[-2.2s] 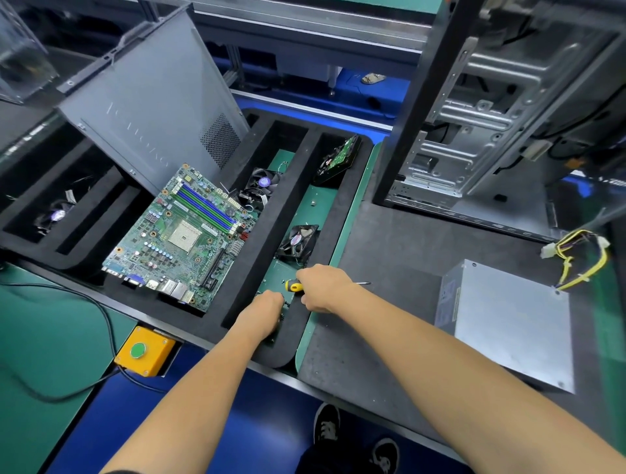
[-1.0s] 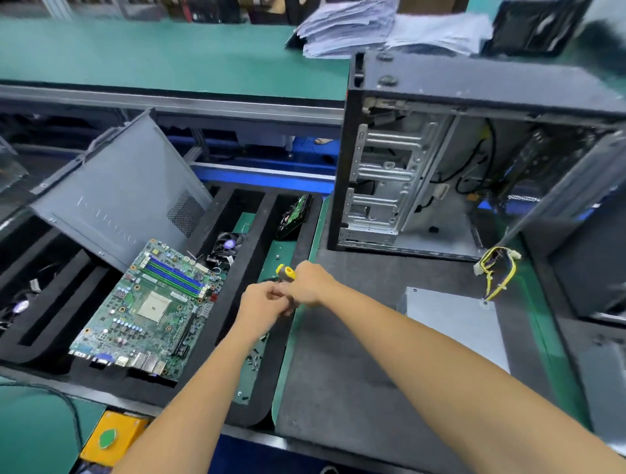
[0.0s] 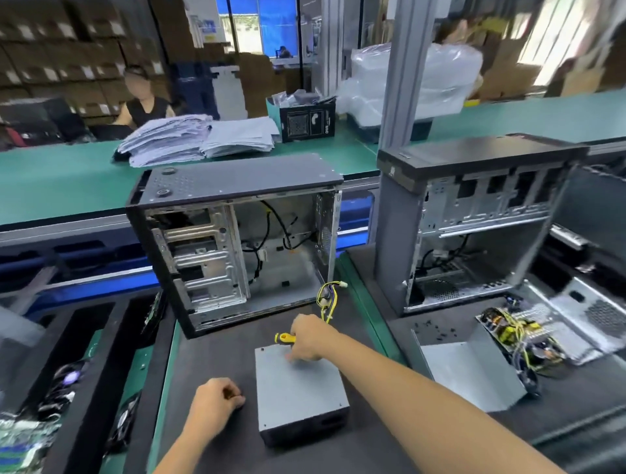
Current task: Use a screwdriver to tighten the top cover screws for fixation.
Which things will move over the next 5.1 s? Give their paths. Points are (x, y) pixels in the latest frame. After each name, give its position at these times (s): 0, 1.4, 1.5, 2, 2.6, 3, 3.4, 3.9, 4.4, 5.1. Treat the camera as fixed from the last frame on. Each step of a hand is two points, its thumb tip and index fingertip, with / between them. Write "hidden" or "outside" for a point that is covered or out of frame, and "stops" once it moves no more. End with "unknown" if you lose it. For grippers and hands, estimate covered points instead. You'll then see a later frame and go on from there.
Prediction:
yellow and black screwdriver: (288, 339) (285, 313) (277, 317) (257, 329) (254, 338) (251, 365) (252, 387) (252, 397) (253, 403) (252, 407)
small black screw: hidden (283, 354) (276, 357) (256, 367) (260, 377) (266, 405) (266, 423) (262, 433) stops
left hand: (241, 401)/(239, 399) (283, 360)/(284, 361) (275, 363)/(275, 364) (252, 372)/(259, 373) (256, 380)/(260, 379) (267, 407)/(260, 406) (270, 423)/(267, 420) (266, 429)/(267, 424) stops
right hand: (296, 352)/(306, 344) (277, 299)/(290, 305) (269, 301)/(282, 306) (247, 312)/(261, 317) (242, 323)/(256, 329) (240, 364)/(249, 361) (242, 386)/(245, 381) (240, 397)/(250, 387) (251, 392)/(252, 384) (234, 385)/(251, 377)

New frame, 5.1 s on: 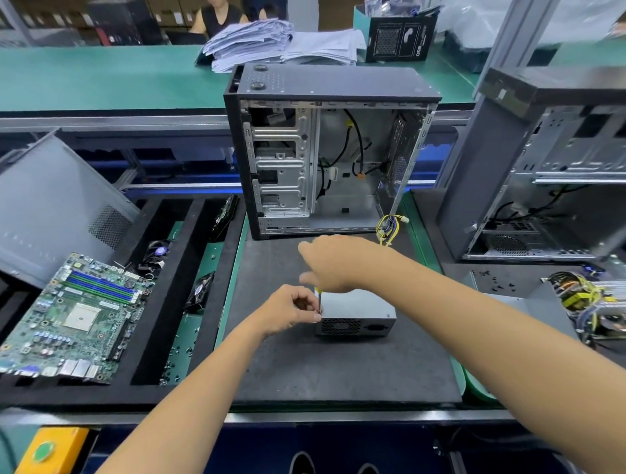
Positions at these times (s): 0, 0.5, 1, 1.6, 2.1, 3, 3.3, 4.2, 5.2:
left hand: (320, 319)/(319, 314) (319, 320)/(319, 315) (320, 320)/(317, 316) (316, 320)/(316, 314) (313, 317)/(317, 314) (314, 317)/(318, 313) (313, 318)/(317, 312) (313, 319)/(318, 311) (307, 311)/(318, 311)
right hand: (304, 269)/(320, 266) (313, 276)/(313, 268) (319, 275)/(320, 271) (310, 273)/(314, 271) (313, 271)/(317, 270) (324, 274)/(317, 269) (307, 268)/(317, 263) (318, 277)/(315, 269) (311, 265)/(319, 267)

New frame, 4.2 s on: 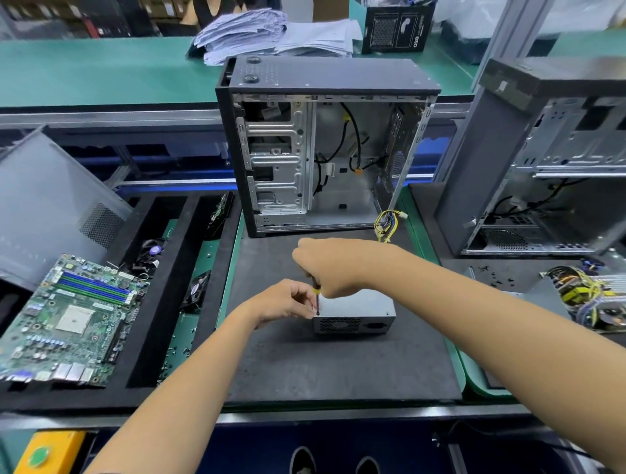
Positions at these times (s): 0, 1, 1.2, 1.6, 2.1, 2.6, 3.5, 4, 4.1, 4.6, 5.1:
yellow and black screwdriver: (317, 286) (318, 291) (319, 286) (316, 289) (284, 243) (284, 251) (346, 223) (385, 232) (389, 238) (399, 250) (402, 278)
small black screw: hidden hidden hidden hidden (286, 293) (290, 289) (337, 259) (366, 273) (368, 280) (384, 293) (392, 310)
left hand: (311, 318)/(317, 311) (305, 311)/(317, 310) (308, 310)/(317, 308) (300, 298)/(305, 296) (257, 297)/(264, 294) (287, 288)/(287, 289) (331, 261)/(337, 259) (360, 274)/(368, 276) (362, 279)/(370, 281) (378, 290)/(386, 293) (385, 311)/(391, 313)
right hand: (316, 277)/(313, 269) (309, 264)/(317, 266) (319, 276)/(315, 266) (308, 273)/(308, 265) (272, 222)/(285, 226) (276, 236)/(287, 236) (344, 199)/(355, 206) (383, 207)/(396, 214) (388, 212)/(399, 218) (395, 226)/(406, 231) (398, 264)/(403, 262)

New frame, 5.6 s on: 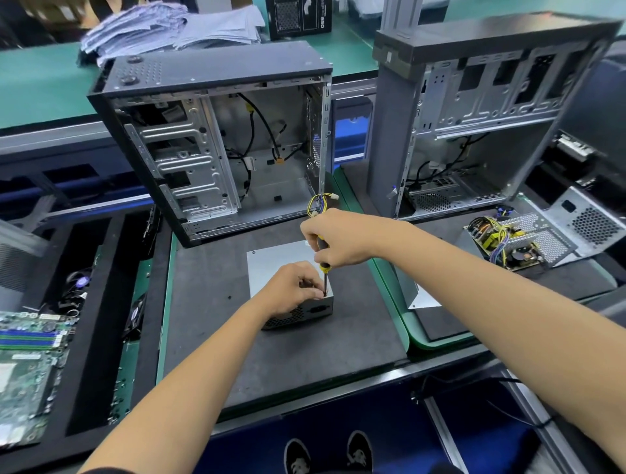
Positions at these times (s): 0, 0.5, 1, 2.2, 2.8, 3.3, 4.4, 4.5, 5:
yellow and black screwdriver: (324, 264) (319, 276) (319, 270) (321, 280) (322, 279) (320, 271) (319, 264) (320, 270) (315, 269)
right hand: (318, 253)/(319, 248) (303, 251)/(309, 246) (298, 240)/(310, 241) (302, 255)/(305, 244) (309, 248)/(306, 243) (318, 258)/(309, 245) (325, 253)/(317, 247) (313, 246)/(313, 245) (311, 247)/(313, 243)

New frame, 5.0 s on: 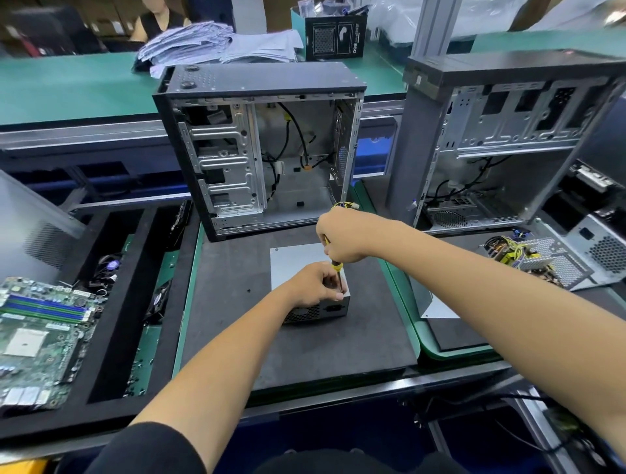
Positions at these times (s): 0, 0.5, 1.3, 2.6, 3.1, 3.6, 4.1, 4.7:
yellow and black screwdriver: (336, 265) (339, 234) (347, 254) hidden hidden hidden hidden hidden
gray power supply with yellow cables: (308, 281) (308, 281) (308, 281) (310, 281) (311, 281) (310, 281) (309, 282) (309, 267)
left hand: (339, 295)/(339, 292) (337, 279)/(339, 280) (324, 247)/(326, 249) (280, 281)/(295, 270) (285, 310)/(296, 268) (280, 308)/(296, 274) (287, 311)/(297, 270) (284, 276)/(283, 248)
right hand: (336, 244)/(337, 241) (325, 209)/(336, 209) (346, 244)/(350, 230) (307, 308)/(314, 284) (315, 306)/(309, 284) (321, 302)/(316, 285) (318, 305)/(316, 285) (332, 270)/(319, 240)

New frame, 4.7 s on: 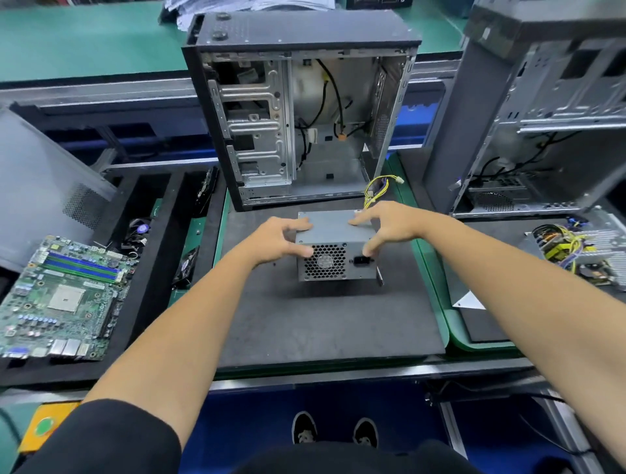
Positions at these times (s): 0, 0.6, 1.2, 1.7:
gray power supply with yellow cables: (337, 245) (334, 212) (332, 209) (336, 234)
left hand: (312, 254)/(312, 224) (299, 180)/(295, 198) (300, 174)/(295, 192) (312, 212)/(313, 215)
right hand: (363, 251)/(351, 218) (355, 186)/(356, 190) (329, 200)/(350, 188) (357, 213)/(356, 216)

